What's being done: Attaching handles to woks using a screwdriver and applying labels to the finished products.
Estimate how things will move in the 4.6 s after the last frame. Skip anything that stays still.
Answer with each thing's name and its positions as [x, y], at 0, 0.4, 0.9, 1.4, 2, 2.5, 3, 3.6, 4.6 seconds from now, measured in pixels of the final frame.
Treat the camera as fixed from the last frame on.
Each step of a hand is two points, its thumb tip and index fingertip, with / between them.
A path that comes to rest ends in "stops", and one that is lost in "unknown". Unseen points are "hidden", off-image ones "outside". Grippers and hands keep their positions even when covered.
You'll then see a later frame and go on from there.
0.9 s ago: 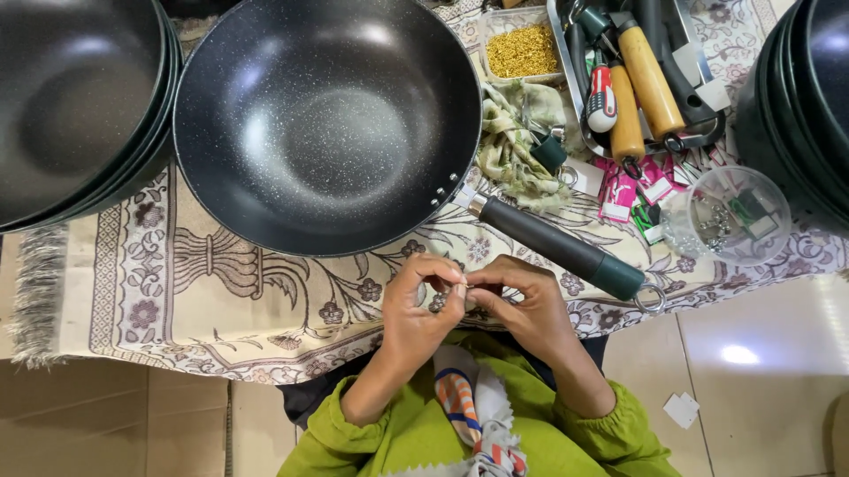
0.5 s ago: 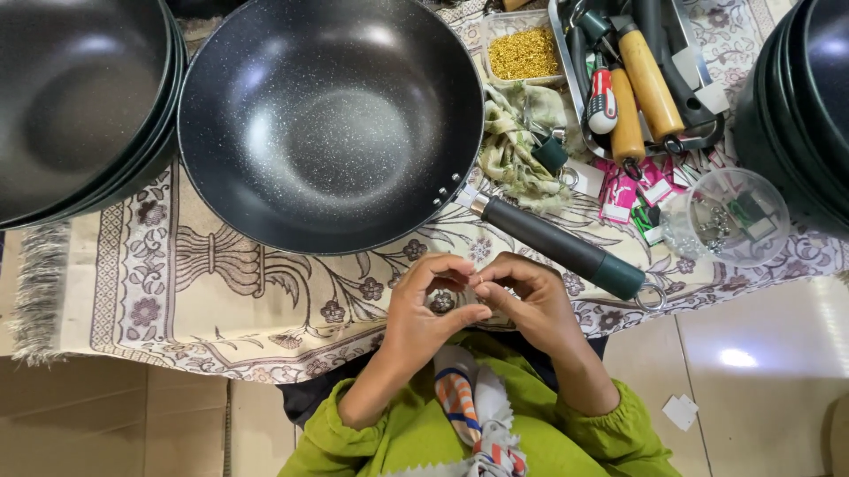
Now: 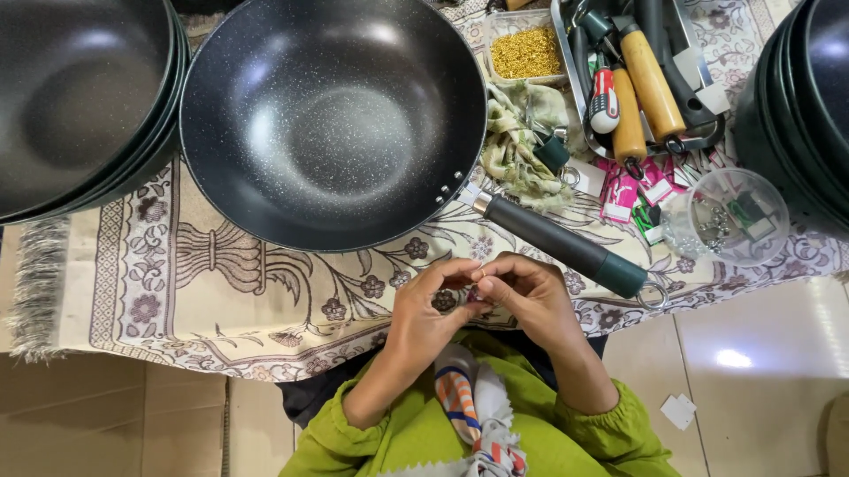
small pink and white label tag: [475, 291] [465, 286] [470, 283] [468, 293] [472, 302] [470, 291] [466, 287] [471, 278] [512, 279]
left hand: [489, 304]/[478, 261] [474, 291]/[480, 276] [474, 286]/[477, 280] [468, 281]/[468, 273] [480, 279]/[479, 276] [463, 270]/[453, 250] [448, 267]/[437, 244] [456, 273]/[436, 243] [511, 272]/[508, 269]
right hand: [483, 282]/[479, 278] [489, 279]/[484, 275] [490, 278]/[487, 276] [482, 284]/[481, 276] [489, 290]/[494, 278] [494, 285]/[491, 276] [499, 279]/[491, 274] [504, 274]/[496, 268] [539, 248]/[518, 255]

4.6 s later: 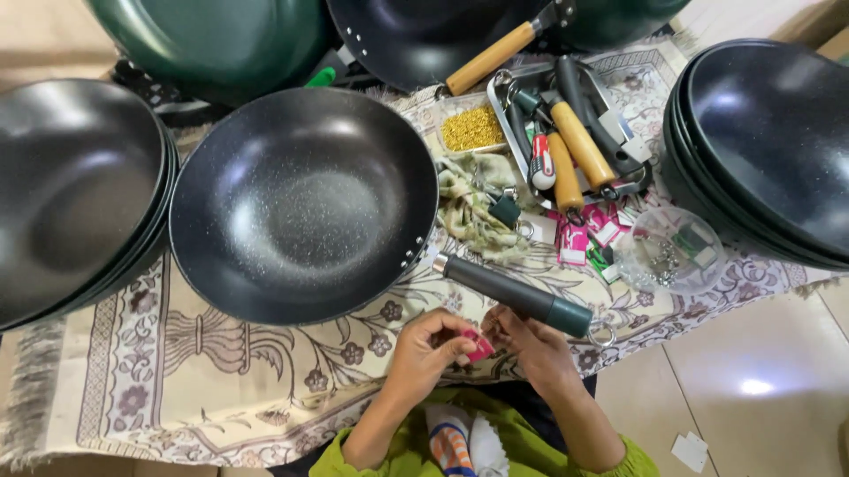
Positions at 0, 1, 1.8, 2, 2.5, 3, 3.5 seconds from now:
small pink and white label tag: [478, 346] hidden [440, 101] [437, 98] [442, 88] stops
left hand: [474, 340]/[474, 336] [422, 77]/[431, 97] [456, 101]/[458, 99] [455, 98]/[459, 94] [467, 96]/[472, 78] [464, 90]/[467, 68] [458, 88]/[464, 68]
right hand: [504, 311]/[488, 319] [488, 120]/[489, 114] [477, 138]/[480, 131] [477, 117]/[481, 115] [476, 99]/[476, 95] [473, 108]/[470, 98] [477, 84]/[475, 81]

